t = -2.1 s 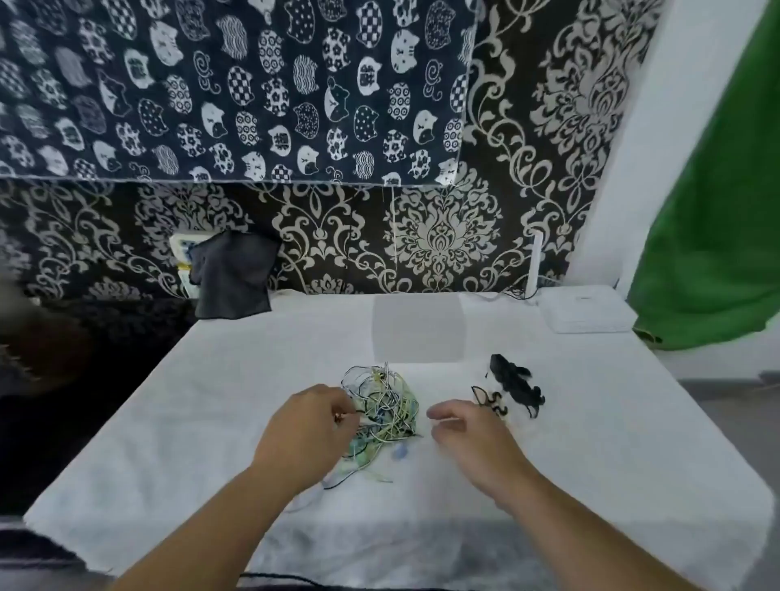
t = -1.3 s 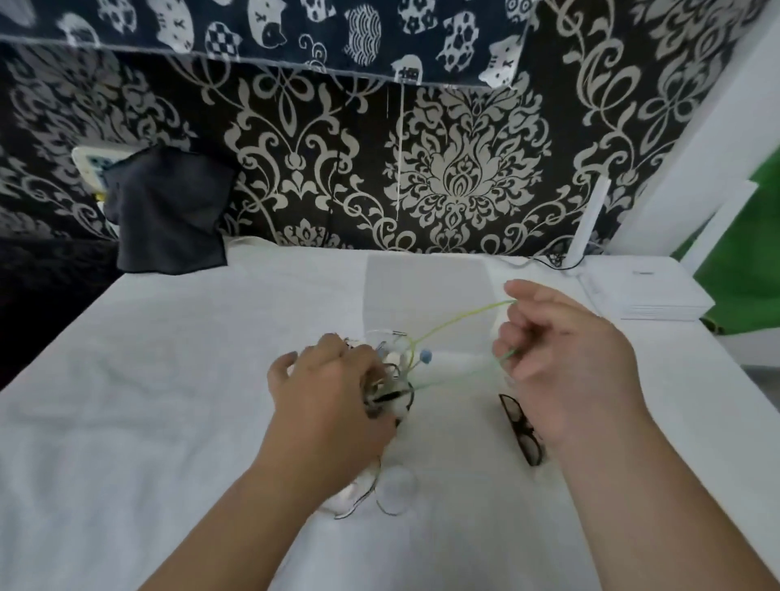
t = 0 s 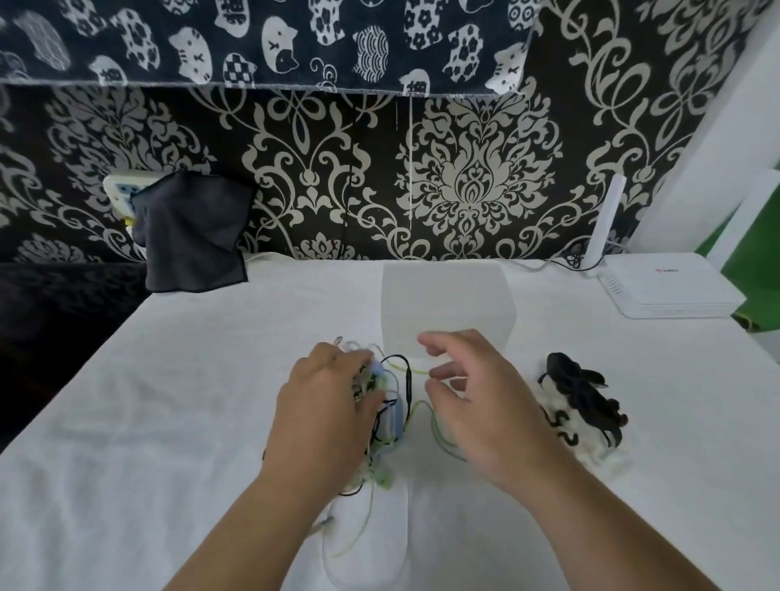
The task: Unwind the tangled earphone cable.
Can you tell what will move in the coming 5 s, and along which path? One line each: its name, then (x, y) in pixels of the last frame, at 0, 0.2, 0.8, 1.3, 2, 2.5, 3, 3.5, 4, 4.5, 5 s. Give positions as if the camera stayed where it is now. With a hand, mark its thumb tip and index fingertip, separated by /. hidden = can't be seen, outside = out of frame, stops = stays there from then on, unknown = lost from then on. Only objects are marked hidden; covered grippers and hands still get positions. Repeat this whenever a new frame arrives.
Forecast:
tangled bundle of earphone cables: (372, 414) (377, 414) (350, 435) (358, 417) (348, 401) (345, 415) (328, 366) (325, 403) (353, 402) (350, 404) (357, 414)
green earphone cable: (427, 412) (410, 390) (422, 400) (460, 374) (445, 350) (412, 347) (443, 319) (444, 369) (446, 321) (431, 351) (408, 388)
left hand: (377, 385)/(380, 350) (378, 396)/(392, 393) (342, 374)/(330, 377) (335, 396)/(342, 391) (320, 329)/(341, 327) (303, 327)/(318, 330) (188, 296)/(233, 327) (233, 303)/(254, 305) (376, 384)/(389, 365) (368, 374)/(373, 383) (384, 384)/(372, 396)
right hand: (430, 375)/(413, 332) (425, 386)/(399, 331) (460, 426)/(454, 399) (494, 314)/(489, 324) (536, 322)/(536, 324) (407, 428)/(392, 390) (519, 312)/(531, 260) (521, 308)/(524, 288) (577, 276)/(577, 230) (553, 338)/(545, 315) (421, 379)/(420, 402)

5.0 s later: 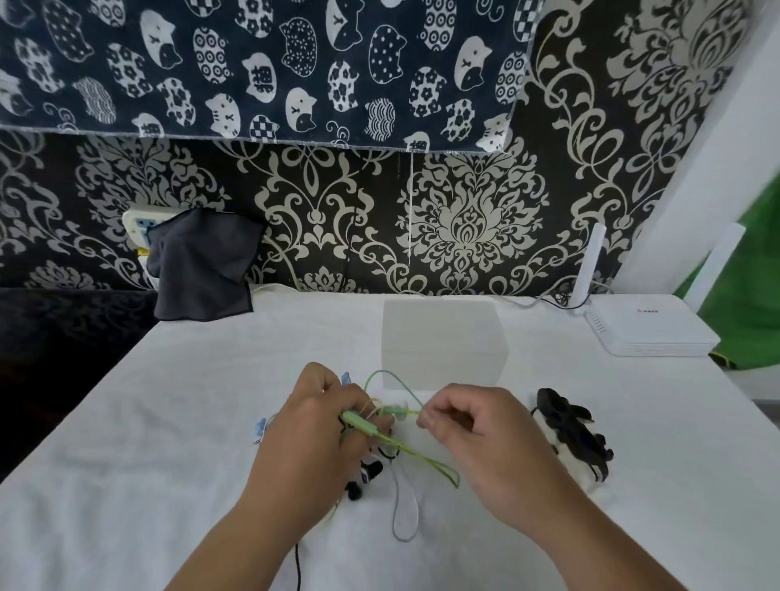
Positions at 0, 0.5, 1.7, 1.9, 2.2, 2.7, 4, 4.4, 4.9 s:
tangled bundle of earphone cables: (360, 445) (340, 433) (342, 441) (356, 455) (367, 462) (342, 447) stops
green earphone cable: (408, 420) (426, 396) (463, 374) (446, 404) (403, 410) (444, 379) (425, 380) (451, 384) (432, 411)
left hand: (385, 416)/(374, 427) (349, 379)/(341, 368) (334, 389)/(341, 399) (367, 405)/(383, 405) (388, 426)/(396, 411) (329, 388)/(330, 399) (320, 405)/(328, 384) (331, 377)/(326, 387) (327, 362)/(314, 395)
right hand: (420, 412)/(419, 434) (556, 380)/(557, 368) (597, 340)/(594, 343) (508, 381)/(508, 331) (409, 403)/(406, 422) (525, 333)/(523, 358) (488, 347)/(484, 368) (526, 325)/(525, 343) (410, 457)/(428, 465)

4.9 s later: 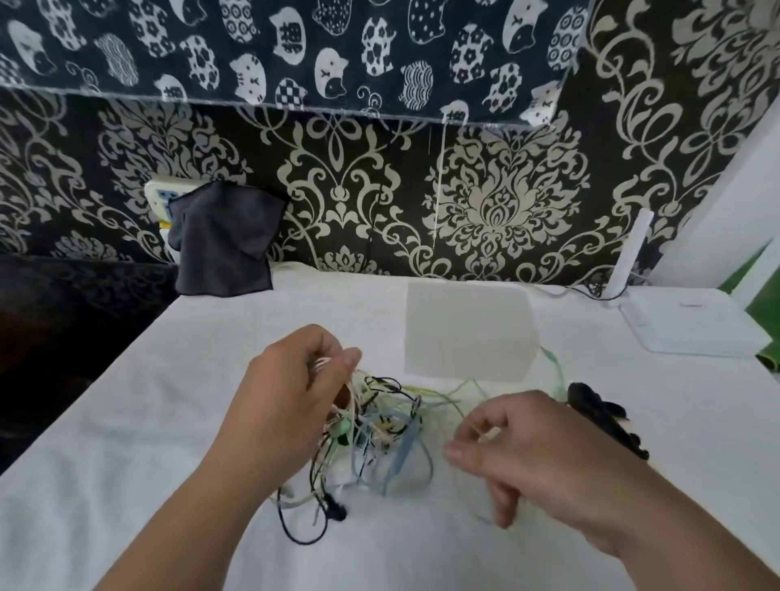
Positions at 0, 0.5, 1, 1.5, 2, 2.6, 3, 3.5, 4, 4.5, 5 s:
tangled bundle of earphone cables: (366, 433) (372, 436) (371, 435) (386, 438) (403, 444) (407, 437) (411, 439) (414, 441) (410, 438) stops
green earphone cable: (463, 402) (476, 477) (485, 465) (475, 426) (480, 427) (466, 391) stops
left hand: (352, 345)/(338, 378) (367, 357)/(355, 388) (369, 369)/(359, 376) (361, 348)/(343, 393) (411, 409)/(401, 408) (407, 395)/(405, 413) (403, 390)/(406, 403) (424, 419)/(427, 387) (397, 392)/(406, 386) (406, 392)/(415, 396) (390, 379)/(395, 391)
right hand: (438, 449)/(457, 458) (422, 415)/(423, 386) (440, 386)/(434, 409) (457, 369)/(454, 394) (466, 362)/(467, 388) (420, 405)/(472, 419) (422, 401)/(457, 412) (419, 401)/(472, 421) (435, 415)/(476, 421) (433, 402)/(445, 400) (439, 398)/(462, 401)

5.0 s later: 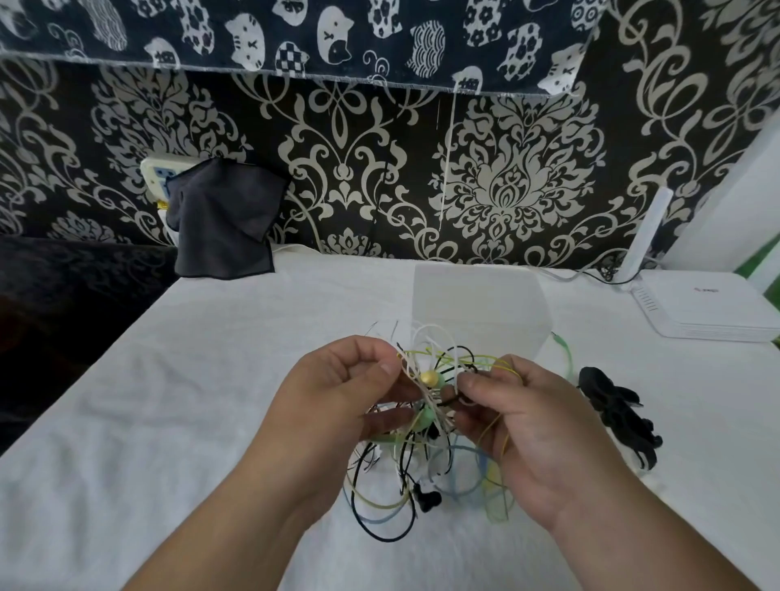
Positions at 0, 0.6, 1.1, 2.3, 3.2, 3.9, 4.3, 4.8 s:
tangled bundle of earphone cables: (414, 426) (413, 434) (412, 432) (398, 424) (401, 417) (385, 404) (399, 423) (412, 426)
green earphone cable: (481, 372) (468, 371) (468, 369) (475, 364) (475, 399) (489, 374) (464, 375) (475, 367)
left hand: (398, 361)/(404, 373) (410, 370)/(399, 369) (400, 364)/(380, 370) (338, 369)/(355, 351) (383, 367)/(393, 365) (259, 352)/(259, 315) (409, 403)/(421, 400) (432, 432)/(437, 423)
right hand: (448, 381)/(473, 384) (395, 413)/(459, 403) (416, 390)/(485, 400) (440, 371)/(506, 396) (459, 379)/(473, 403) (539, 308)/(517, 316) (487, 335)/(448, 322) (527, 327)/(482, 292)

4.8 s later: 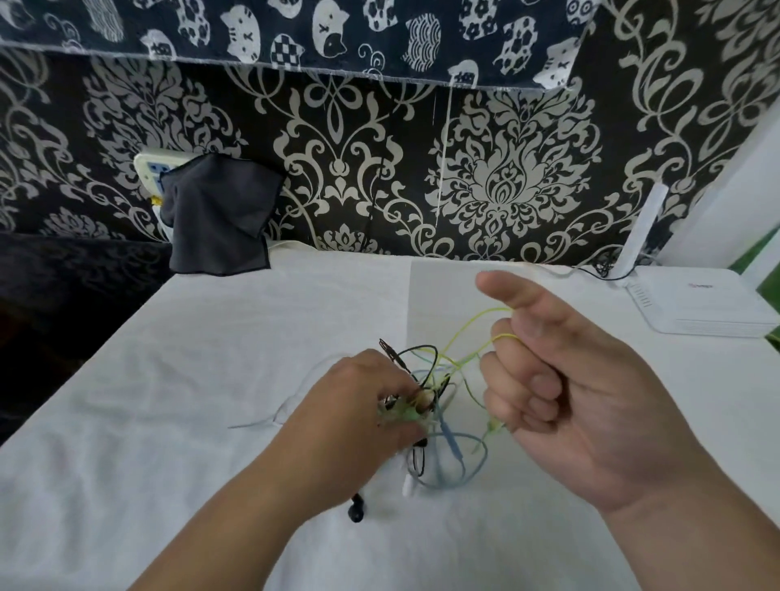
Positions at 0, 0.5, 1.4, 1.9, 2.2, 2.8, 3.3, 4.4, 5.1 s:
tangled bundle of earphone cables: (408, 420) (392, 417) (387, 411) (373, 415) (372, 417) (372, 421) (396, 427) (397, 426) (369, 415)
green earphone cable: (469, 359) (471, 368) (458, 365) (453, 355) (455, 357) (446, 364) (479, 358) (496, 373) (524, 345)
left hand: (427, 426)/(432, 417) (383, 372)/(397, 361) (370, 347)/(379, 353) (341, 331)/(351, 340) (349, 379)/(353, 389) (325, 314)/(329, 325) (393, 428)/(402, 427) (415, 373)/(429, 356) (405, 424)/(357, 354)
right hand: (521, 320)/(477, 286) (517, 341)/(503, 307) (443, 363)/(476, 392) (454, 365)/(499, 392) (448, 361)/(501, 393) (444, 380)/(453, 376) (504, 339)/(483, 297) (530, 339)/(507, 311) (614, 303)/(592, 249)

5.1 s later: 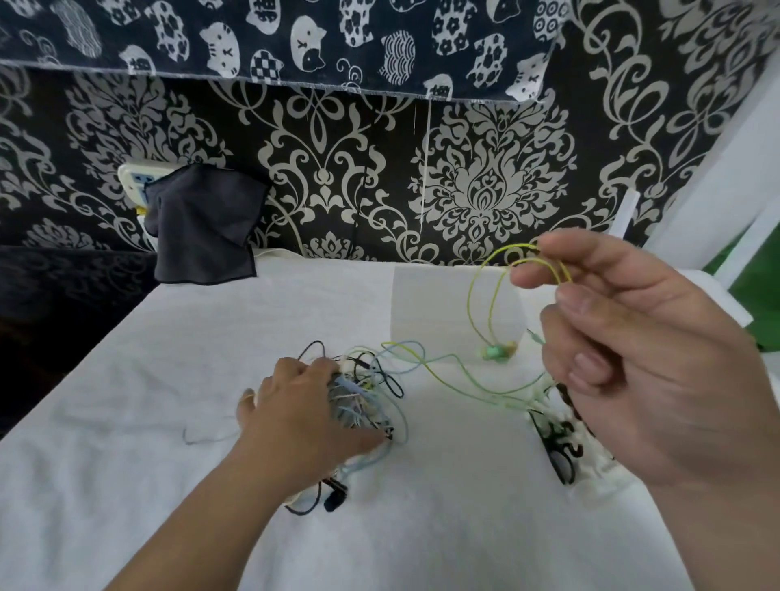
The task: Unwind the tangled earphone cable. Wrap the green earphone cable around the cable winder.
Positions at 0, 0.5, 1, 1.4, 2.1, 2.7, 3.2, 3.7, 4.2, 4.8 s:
tangled bundle of earphone cables: (351, 420) (309, 408) stops
green earphone cable: (487, 347) (469, 403) (499, 405) (540, 368) (556, 357) (504, 496) (505, 506) (496, 504) (492, 472) (521, 440)
black cable winder: (556, 446) (556, 446) (556, 446) (556, 446) (556, 446) (561, 447) (500, 447) (488, 429) (474, 392) (511, 419)
left hand: (386, 429)/(340, 360) (330, 378)/(294, 311) (435, 361)/(452, 382) (411, 315)/(401, 345) (319, 282)/(331, 313) (474, 440)/(444, 461) (467, 402)/(469, 396) (470, 432)/(484, 403) (453, 385)/(473, 373) (507, 429)/(516, 400)
right hand: (569, 306)/(546, 256) (507, 365)/(487, 344) (541, 425)/(534, 410) (693, 427)/(668, 411) (773, 370)/(738, 355) (580, 448)/(593, 439) (501, 444)/(514, 432) (514, 429)/(503, 402) (489, 401)/(495, 415) (523, 340)/(527, 353)

